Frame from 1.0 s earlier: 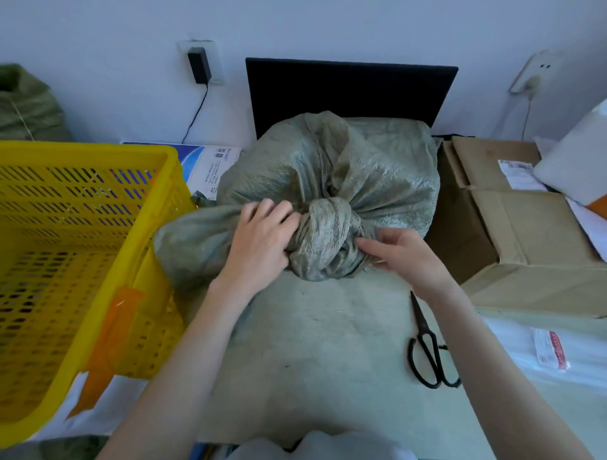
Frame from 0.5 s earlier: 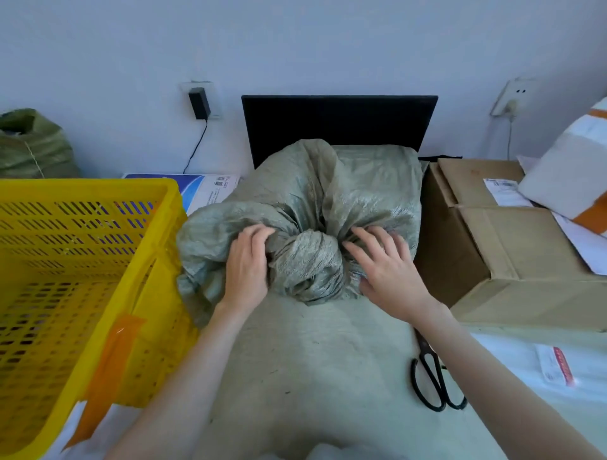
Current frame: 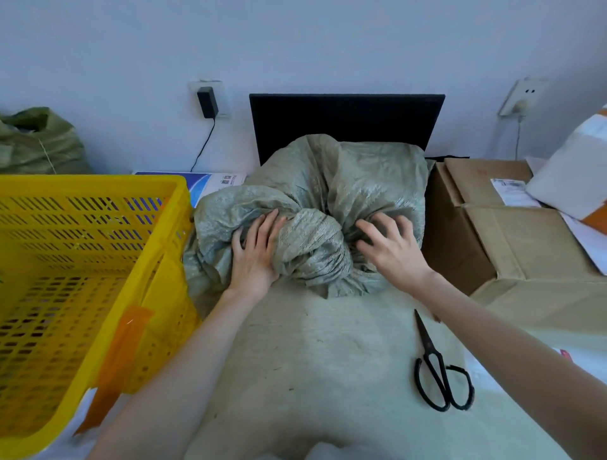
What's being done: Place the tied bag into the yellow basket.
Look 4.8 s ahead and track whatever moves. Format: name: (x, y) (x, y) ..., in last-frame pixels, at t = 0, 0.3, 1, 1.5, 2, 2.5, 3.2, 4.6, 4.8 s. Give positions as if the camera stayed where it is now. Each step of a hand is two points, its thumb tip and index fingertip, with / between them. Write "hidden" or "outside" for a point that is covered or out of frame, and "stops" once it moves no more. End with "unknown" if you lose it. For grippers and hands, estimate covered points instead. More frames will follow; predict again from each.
knotted gray-green woven bag: (321, 214) (321, 211) (328, 244) (327, 265) (334, 251) (352, 192) outside outside outside
left hand: (290, 258)/(277, 216) (277, 231)/(276, 196) (259, 180)/(276, 142) (294, 240)/(277, 208) (273, 210)/(284, 189) (287, 52)/(303, 10) outside unknown
right hand: (377, 242)/(370, 243) (379, 224)/(362, 217) (367, 135)/(366, 135) (355, 152)/(361, 153) (372, 203)/(378, 186) (422, 66)/(414, 67) outside unknown

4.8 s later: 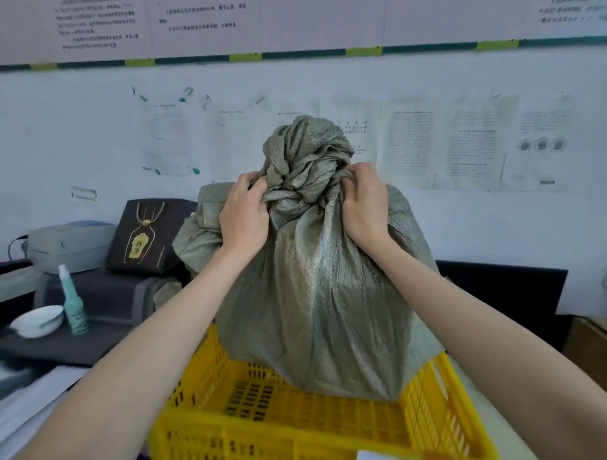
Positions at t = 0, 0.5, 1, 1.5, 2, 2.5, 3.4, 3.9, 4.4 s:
knotted gray-green woven bag: (313, 266) (274, 287) (285, 266) (310, 305) (298, 360) (307, 373) (312, 376) (307, 380) (309, 382)
left hand: (254, 203)/(267, 180) (208, 225)/(221, 202) (230, 171)/(249, 157) (263, 216)/(279, 208) (264, 328)/(270, 311) (282, 362)/(268, 345) (293, 424)/(296, 412) (267, 409)/(259, 385) (253, 418)/(237, 435)
right hand: (349, 178)/(344, 176) (298, 188)/(296, 187) (343, 165)/(338, 165) (360, 199)/(356, 197) (337, 310)/(334, 308) (351, 379)/(349, 368) (348, 419)/(338, 412) (343, 418)/(335, 399) (335, 411)/(323, 391)

